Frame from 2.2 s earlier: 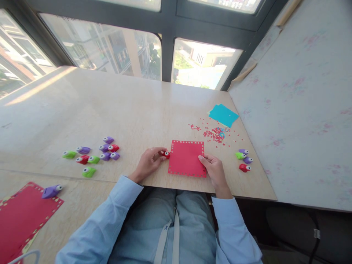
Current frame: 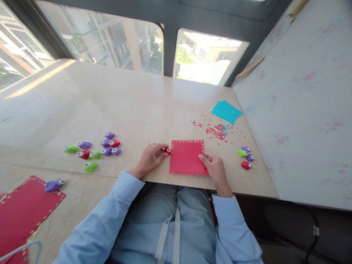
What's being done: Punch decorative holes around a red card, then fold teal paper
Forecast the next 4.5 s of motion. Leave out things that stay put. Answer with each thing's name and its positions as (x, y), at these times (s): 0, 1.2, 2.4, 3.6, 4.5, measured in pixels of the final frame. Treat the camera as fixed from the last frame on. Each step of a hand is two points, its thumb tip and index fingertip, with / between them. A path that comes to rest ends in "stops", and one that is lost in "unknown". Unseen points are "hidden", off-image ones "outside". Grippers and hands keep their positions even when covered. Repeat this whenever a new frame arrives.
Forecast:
red card with punched border: (188, 157) (187, 156) (185, 155) (185, 152) (184, 150)
right hand: (198, 155)/(197, 154) (197, 153)/(196, 153) (197, 153)/(193, 153) (196, 150)/(193, 150) (196, 148)/(193, 151)

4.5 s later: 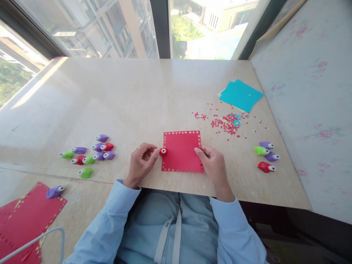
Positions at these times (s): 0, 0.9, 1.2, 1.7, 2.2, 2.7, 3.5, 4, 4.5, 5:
left hand: (158, 151)/(157, 150) (164, 149)/(156, 159) (166, 151)/(156, 160) (166, 152)/(156, 160) (168, 152)/(157, 158) (169, 153)/(160, 158) (164, 151)/(156, 161) (159, 143)/(152, 156) (155, 149)/(151, 156) (161, 150)/(153, 156)

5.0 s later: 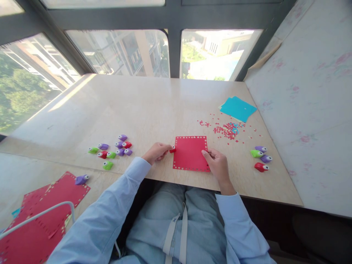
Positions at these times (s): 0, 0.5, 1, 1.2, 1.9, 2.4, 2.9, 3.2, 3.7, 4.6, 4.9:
left hand: (172, 148)/(166, 152) (174, 148)/(164, 149) (174, 148)/(163, 149) (172, 146)/(161, 147) (174, 148)/(164, 148) (174, 149)/(165, 146) (175, 148)/(165, 147) (167, 132)/(163, 136) (172, 144)/(169, 143) (168, 141)/(175, 142) (167, 147)/(170, 152)

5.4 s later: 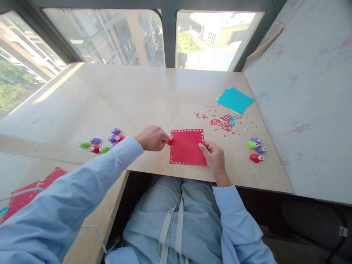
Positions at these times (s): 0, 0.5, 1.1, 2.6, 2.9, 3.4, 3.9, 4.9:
left hand: (163, 140)/(167, 145) (163, 141)/(165, 148) (165, 131)/(170, 135) (171, 138)/(161, 130) (171, 139)/(162, 133) (170, 139)/(167, 138) (170, 140)/(168, 138) (168, 138)/(164, 135)

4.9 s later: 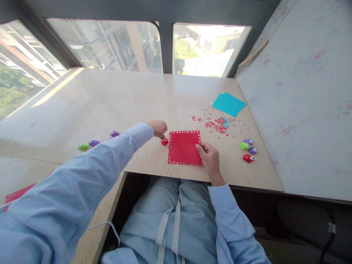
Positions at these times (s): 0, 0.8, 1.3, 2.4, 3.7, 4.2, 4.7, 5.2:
red card with punched border: (185, 147) (196, 150) (196, 154) (214, 156) (210, 170) (206, 166) (205, 164) (161, 167)
red craft punch: (164, 142) (164, 142) (165, 142) (164, 141) (242, 149) (240, 152) stops
left hand: (165, 140)/(161, 137) (165, 141)/(162, 138) (165, 142)/(164, 137) (165, 139)/(155, 138) (237, 152)/(240, 149) (236, 146)/(232, 144) (129, 150)/(128, 146) (132, 147)/(135, 147)
right hand: (197, 145)/(196, 146) (210, 150)/(209, 152) (210, 154)/(209, 155) (226, 161)/(227, 160) (217, 160)/(216, 164) (217, 161)/(216, 164) (215, 163)/(215, 161) (172, 167)/(174, 170)

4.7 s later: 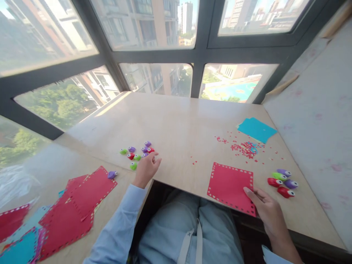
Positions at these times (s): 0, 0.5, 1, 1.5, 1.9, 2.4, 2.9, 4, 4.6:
red card with punched border: (232, 187) (188, 180) (201, 162) (198, 160) (215, 156) (226, 159) (219, 160) (223, 171) (217, 163)
purple craft punch: (151, 155) (151, 155) (151, 155) (151, 155) (151, 155) (151, 157) (174, 162) (197, 153) (198, 154)
left hand: (160, 158)/(159, 155) (164, 157)/(165, 157) (160, 158)/(161, 157) (157, 157)/(157, 156) (146, 162)/(141, 158) (152, 159)/(150, 155) (176, 163)/(173, 161) (199, 149)/(195, 153) (200, 152)/(188, 154)
right hand: (244, 188)/(243, 186) (199, 182)/(199, 186) (204, 174)/(206, 174) (206, 172)/(208, 174) (221, 174)/(222, 175) (226, 177)/(226, 178) (224, 175)/(226, 178) (235, 180)/(239, 188) (231, 162)/(228, 165)

